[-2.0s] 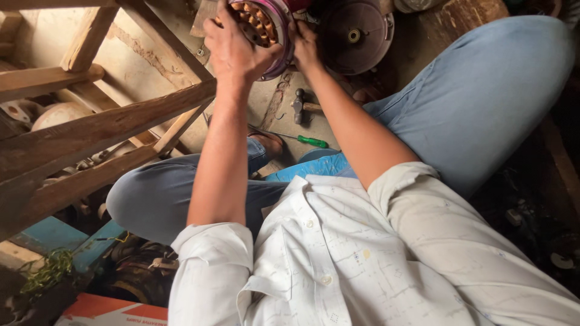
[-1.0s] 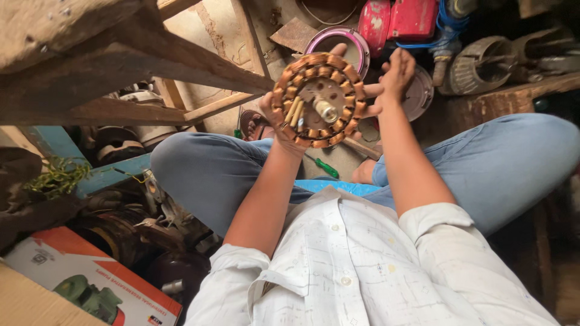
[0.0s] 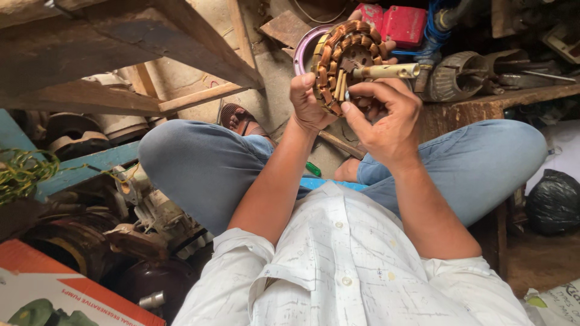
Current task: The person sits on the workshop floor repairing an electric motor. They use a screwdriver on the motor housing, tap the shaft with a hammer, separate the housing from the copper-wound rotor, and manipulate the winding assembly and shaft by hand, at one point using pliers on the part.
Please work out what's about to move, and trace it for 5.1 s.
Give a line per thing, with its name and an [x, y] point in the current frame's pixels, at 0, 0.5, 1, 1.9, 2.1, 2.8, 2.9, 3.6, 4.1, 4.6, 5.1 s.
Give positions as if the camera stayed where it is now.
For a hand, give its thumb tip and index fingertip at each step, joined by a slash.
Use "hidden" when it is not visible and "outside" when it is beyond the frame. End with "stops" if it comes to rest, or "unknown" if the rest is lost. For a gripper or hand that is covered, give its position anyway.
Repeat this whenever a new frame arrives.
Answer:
copper-wound motor rotor with shaft: [348, 69] [349, 72] [345, 70] [343, 67] [340, 64] [349, 74] [351, 76] [346, 72] [350, 72] [345, 62] [348, 52]
small cream wire sleeve: [344, 87] [344, 94] [341, 99] [400, 95] [391, 101] hidden hidden hidden hidden hidden hidden
left hand: [309, 78]/[364, 22] [313, 87]/[361, 17] [305, 84]/[357, 15] [297, 71]/[347, 15] [291, 71]/[344, 22] [299, 79]/[365, 19] [299, 82]/[369, 24] [299, 69]/[355, 41] [307, 81]/[362, 38] [308, 80]/[339, 44] [334, 77]/outside
right hand: [346, 106]/[354, 92] [348, 111]/[352, 102] [345, 117]/[352, 111] [390, 101]/[390, 102] [383, 108]/[390, 99] [334, 122]/[346, 112] [331, 123]/[344, 115] [346, 107]/[350, 104] [346, 113]/[353, 106] [364, 100]/[369, 97] [368, 80]/[374, 82]

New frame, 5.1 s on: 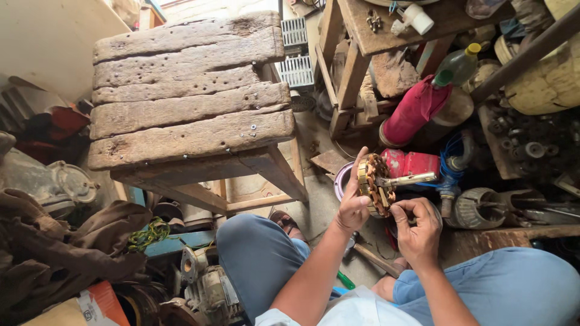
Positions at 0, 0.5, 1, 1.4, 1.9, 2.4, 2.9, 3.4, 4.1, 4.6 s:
copper-wound motor rotor with shaft: [375, 185] [376, 186] [373, 189] [377, 196] [380, 198] [380, 200] [377, 206] [377, 203] [381, 204] [390, 207]
left hand: [364, 200]/[365, 150] [363, 198]/[362, 153] [353, 197]/[371, 166] [346, 206]/[375, 159] [353, 210]/[389, 172] [347, 209]/[395, 173] [332, 210]/[350, 189] [335, 208]/[394, 174] [343, 205]/[360, 185] [352, 209]/[383, 193]
right hand: [393, 206]/[398, 208] [397, 207]/[400, 210] [392, 221]/[401, 223] [386, 236]/[399, 228] [388, 234]/[397, 232] [386, 239]/[394, 237] [377, 241]/[384, 238] [369, 245]/[379, 242] [384, 235]/[389, 222] [400, 228]/[409, 217]

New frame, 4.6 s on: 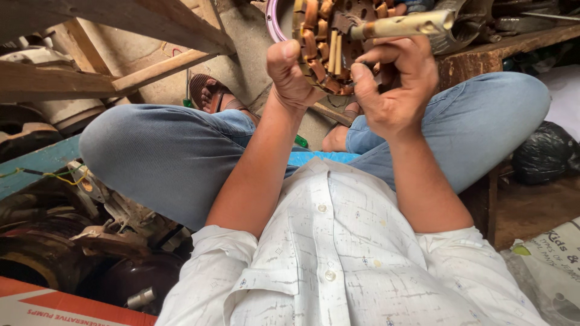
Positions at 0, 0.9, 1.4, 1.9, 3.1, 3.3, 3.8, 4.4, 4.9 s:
copper-wound motor rotor with shaft: [344, 34] [351, 36] [351, 36] [351, 38] [351, 33] [350, 33] [351, 35] [332, 29] [342, 35]
left hand: [290, 47]/[334, 10] [304, 44]/[347, 24] [300, 42]/[346, 21] [302, 43]/[349, 26] [300, 40]/[344, 22] [299, 42]/[345, 20] [297, 43]/[343, 17] [276, 23]/[326, 6] [290, 26]/[335, 20]
right hand: [360, 65]/[372, 47] [363, 73]/[374, 68] [355, 72]/[369, 64] [357, 74]/[370, 66] [366, 64]/[372, 57] [362, 65]/[369, 61] [385, 66]/[391, 64] [379, 48]/[405, 24] [361, 44]/[401, 17]

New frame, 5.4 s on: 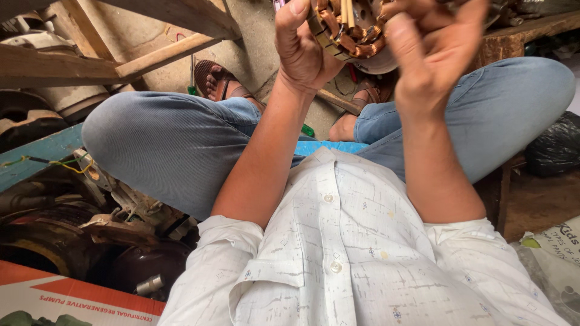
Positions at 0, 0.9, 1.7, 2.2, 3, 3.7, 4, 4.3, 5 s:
copper-wound motor rotor with shaft: [352, 18] outside outside outside outside [414, 6] stops
left hand: [300, 6]/outside outside [315, 3]/outside [317, 2]/outside outside [359, 0]/outside [356, 5]/outside [355, 6]/outside outside
right hand: [395, 26]/outside [361, 13]/outside [367, 25]/[366, 25] [391, 16]/[394, 19] [366, 45]/outside [467, 27]/[450, 2] [463, 28]/[452, 1] [461, 30]/[451, 7] [449, 30]/outside

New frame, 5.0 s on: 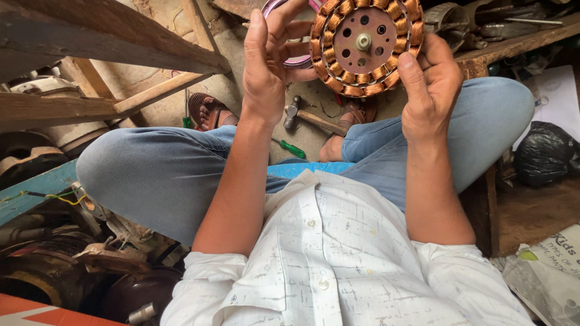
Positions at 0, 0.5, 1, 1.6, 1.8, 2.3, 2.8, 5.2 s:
copper-wound motor rotor with shaft: [366, 40] [367, 40] [370, 39] [291, 25] [267, 30] [275, 18] [219, 61] [219, 31]
dark brown round motor cover: [365, 79] [365, 79] [365, 79] [365, 79] [365, 79] [365, 79] [358, 67] hidden
left hand: [252, 20]/outside [300, 39]/outside [294, 34]/[308, 2] [258, 43]/[283, 18] [247, 49]/[277, 0] outside [166, 119]/[226, 11] [170, 58]/[221, 6]
right hand: [405, 58]/[404, 32] [365, 74]/[389, 29] [391, 55]/[409, 22] [306, 95]/[328, 37] [373, 56]/[397, 28] outside [370, 52]/[370, 59] outside

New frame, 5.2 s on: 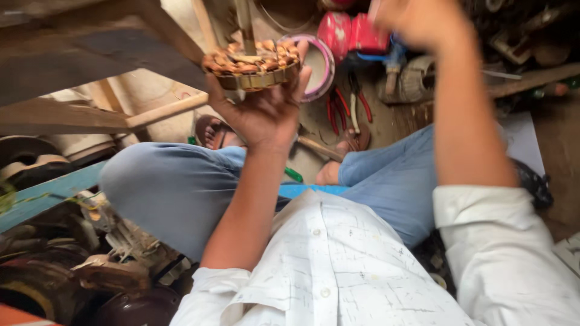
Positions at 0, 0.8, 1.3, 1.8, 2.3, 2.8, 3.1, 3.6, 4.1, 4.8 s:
copper-wound motor rotor with shaft: [252, 63] [320, 80] [320, 83] [323, 73] [319, 84] [326, 90] [327, 93] [321, 91] [318, 84] [324, 94]
pliers with red and cream handles: [357, 104] [386, 93] [406, 85] [418, 137] [388, 141] [385, 144] [383, 148] [404, 139] [372, 134] [402, 145]
left hand: [210, 82]/[254, 43] [270, 87]/[316, 70] [264, 93]/[313, 55] [318, 109]/[308, 41] [311, 122]/[307, 64] [313, 116]/[321, 67] [310, 112]/[321, 72] [300, 103]/[313, 73] [290, 94]/[326, 69] [295, 90]/[336, 78]
right hand: [374, 21]/[378, 22] [338, 100]/[352, 100] [408, 83]/[398, 82] [385, 160]/[393, 143] [370, 162]/[376, 140] [367, 161]/[376, 148] [366, 166]/[369, 147] [392, 158]/[377, 127] [377, 163]/[353, 130] [385, 170]/[384, 132]

